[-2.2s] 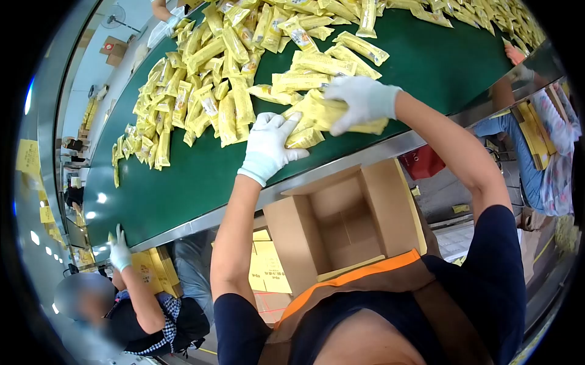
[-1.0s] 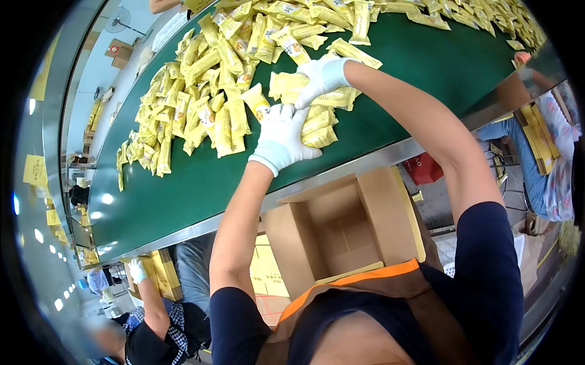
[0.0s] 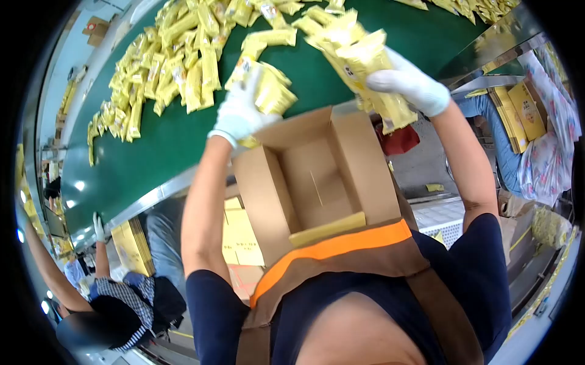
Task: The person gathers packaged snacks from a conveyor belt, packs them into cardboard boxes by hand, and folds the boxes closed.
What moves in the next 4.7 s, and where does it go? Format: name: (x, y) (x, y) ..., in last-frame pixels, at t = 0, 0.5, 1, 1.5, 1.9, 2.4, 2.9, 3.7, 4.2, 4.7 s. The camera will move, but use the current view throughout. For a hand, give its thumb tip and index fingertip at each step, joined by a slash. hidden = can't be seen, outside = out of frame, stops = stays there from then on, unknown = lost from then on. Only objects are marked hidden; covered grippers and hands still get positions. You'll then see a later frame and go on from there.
bunch of yellow snack packets: (367, 78) (305, 217) (317, 223) (324, 209) (329, 198) stops
bunch of yellow snack packets: (267, 99) (297, 175) (322, 165) (307, 151) (317, 152) stops
bunch of yellow snack packets: hidden hidden hidden hidden hidden (340, 110) (324, 108) (358, 66) (338, 53) (364, 61)
bunch of yellow snack packets: hidden hidden hidden hidden hidden (283, 87) (289, 86) (259, 96) (258, 102) (263, 108)
left hand: (275, 116)/(256, 65) (293, 207)/(304, 128) (315, 183)/(325, 145) (319, 174)/(327, 149) (193, 86)/(177, 81) (260, 66)/(243, 44) (290, 99)/(292, 73) (260, 111)/(248, 82) (254, 113)/(251, 93) (269, 128)/(254, 90)
right hand: (368, 89)/(341, 51) (320, 228)/(297, 205) (332, 236)/(312, 222) (319, 231)/(300, 230) outside (324, 40)/(319, 25) (336, 113)/(333, 99) (362, 80)/(360, 53) (341, 65)/(333, 42) (368, 74)/(359, 49)

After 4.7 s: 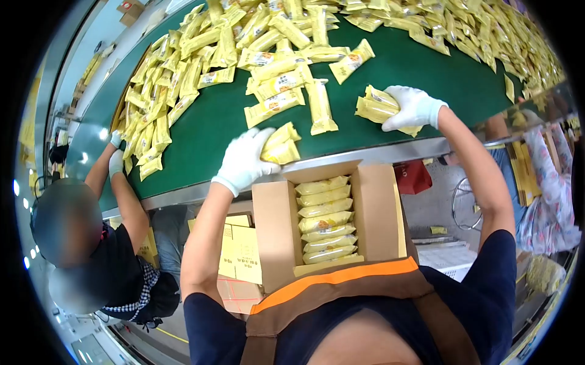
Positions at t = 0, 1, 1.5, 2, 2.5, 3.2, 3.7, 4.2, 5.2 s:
bunch of yellow snack packets: (386, 110) (380, 103) (379, 104) (373, 110) (384, 99) (302, 75) (315, 127) (287, 218) (301, 214)
bunch of yellow snack packets: (277, 146) (278, 123) (284, 98) (284, 116) (280, 112) (276, 116) (199, 137) (294, 167) (300, 170)
left hand: (280, 167)/(270, 125) (286, 148)/(265, 105) (295, 117)/(282, 74) (290, 139)/(270, 95) (287, 137)/(273, 84) (285, 131)/(264, 84) (187, 133)/(203, 107) (289, 186)/(304, 143) (281, 171)/(288, 147)
right hand: (387, 126)/(382, 95) (385, 126)/(382, 88) (386, 127)/(383, 90) (375, 135)/(380, 97) (389, 122)/(395, 85) (303, 95)/(312, 64) (312, 167)/(296, 125) (288, 239)/(267, 211) (142, 225)/(143, 207)

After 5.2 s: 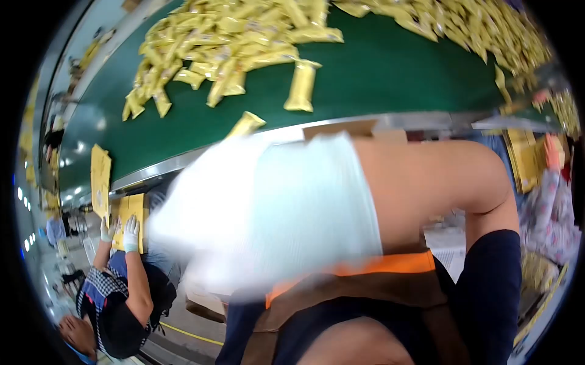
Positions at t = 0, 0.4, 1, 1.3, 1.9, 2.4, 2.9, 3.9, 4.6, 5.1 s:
yellow cardboard box: (354, 197) (354, 197) (354, 197) (354, 197) (354, 197) (354, 197) (354, 197) (354, 197) (427, 161) hidden
yellow cardboard box: hidden hidden hidden hidden hidden hidden hidden hidden (422, 319) (377, 204)
bunch of yellow snack packets: (302, 86) (302, 86) (353, 103) (361, 102) (396, 84) (374, 65) (404, 84) (380, 219) hidden hidden
bunch of yellow snack packets: (244, 127) (258, 136) (261, 106) (283, 80) (263, 102) (260, 111) (347, 92) (381, 167) hidden hidden
left hand: (352, 182)/(366, 155) (263, 134)/(252, 110) (272, 111)/(254, 81) (292, 89)/(281, 59) (266, 108)/(261, 86) (280, 122)/(255, 95) (353, 109)/(358, 72) (387, 186)/(400, 151) (313, 187)/(318, 172) (352, 197)/(347, 177)
right hand: (220, 301)/(200, 259) (219, 87)/(214, 64) (370, 95)/(359, 82) (378, 107)/(376, 88) (402, 97)/(400, 70) (376, 77)/(372, 55) (405, 102)/(403, 63) (414, 228)/(408, 212) (526, 224)/(534, 219) unknown

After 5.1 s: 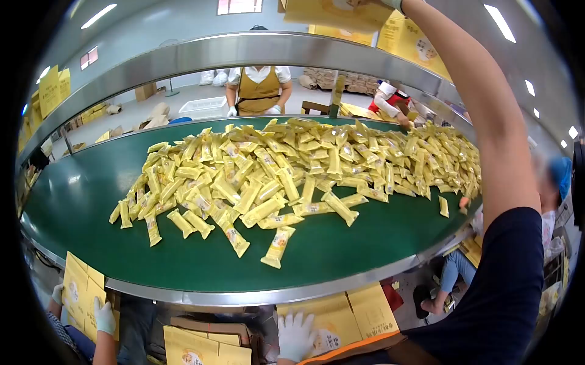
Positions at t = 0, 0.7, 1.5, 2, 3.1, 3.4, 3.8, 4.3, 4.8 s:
yellow cardboard box: (338, 11) (415, 49) hidden hidden hidden hidden hidden hidden hidden
yellow cardboard box: (336, 321) (347, 327) (405, 332) (427, 328) (380, 321) (401, 330) (380, 318) (364, 321) (366, 319)
left hand: (316, 331)/(310, 316) (297, 330)/(278, 319) (310, 344)/(302, 323) (344, 329)/(316, 295) (393, 318)/(382, 290) (345, 322)/(331, 299) (323, 320)/(321, 303) (346, 336)/(335, 308) (308, 255)/(285, 234)
right hand: outside (380, 306)/(371, 297) (420, 303)/(425, 283) (419, 281)/(419, 288) (431, 280)/(420, 278) (440, 302)/(420, 287) (389, 359)/(380, 352) (391, 326)/(386, 306) (397, 171)/(392, 170)

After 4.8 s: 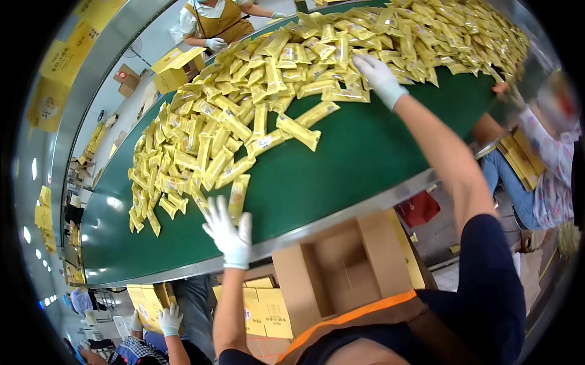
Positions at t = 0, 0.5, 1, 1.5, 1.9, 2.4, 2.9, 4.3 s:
bunch of yellow snack packets: hidden hidden (268, 181) (264, 178) (268, 176) (263, 183) (276, 188) (322, 178)
left hand: (248, 214)/(220, 198) (262, 187)/(243, 169) (280, 190)/(264, 168) (271, 190)/(256, 172) (275, 189)/(255, 168) (278, 189)/(238, 171) (287, 191)/(263, 167) (315, 196)/(322, 161)
right hand: (354, 60)/(354, 59) (334, 96)/(338, 78) (239, 138)/(232, 134) (323, 87)/(317, 70) (373, 52)/(381, 52) (309, 123)/(303, 107) (285, 109)/(277, 83) (422, 148)/(415, 132)

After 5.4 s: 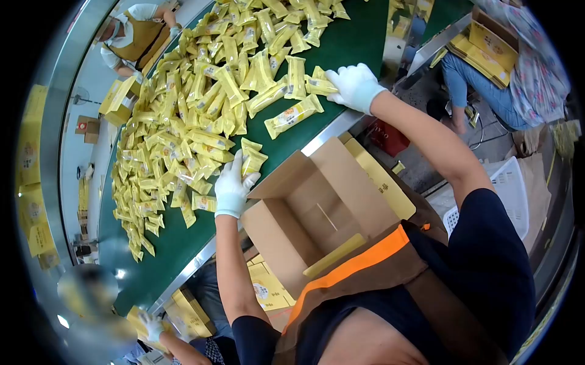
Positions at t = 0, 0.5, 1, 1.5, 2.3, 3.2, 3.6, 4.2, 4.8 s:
bunch of yellow snack packets: (323, 85) (282, 111) (310, 117) (297, 89) (304, 106) (314, 91) (297, 95) (310, 96) (345, 232)
bunch of yellow snack packets: (249, 162) (242, 167) (203, 210) (212, 206) (230, 198) (204, 200) (225, 190) (225, 202) (342, 176)
left hand: (258, 175)/(240, 151) (253, 183)/(231, 158) (204, 208)/(190, 202) (217, 207)/(214, 199) (232, 189)/(200, 192) (214, 197)/(181, 189) (243, 204)/(209, 186) (238, 202)/(198, 190) (345, 198)/(341, 156)
right hand: (332, 98)/(335, 80) (282, 116)/(284, 91) (323, 130)/(311, 100) (310, 98)/(290, 77) (325, 119)/(300, 87) (330, 103)/(313, 74) (315, 108)/(288, 77) (299, 105)/(277, 93) (348, 235)/(331, 223)

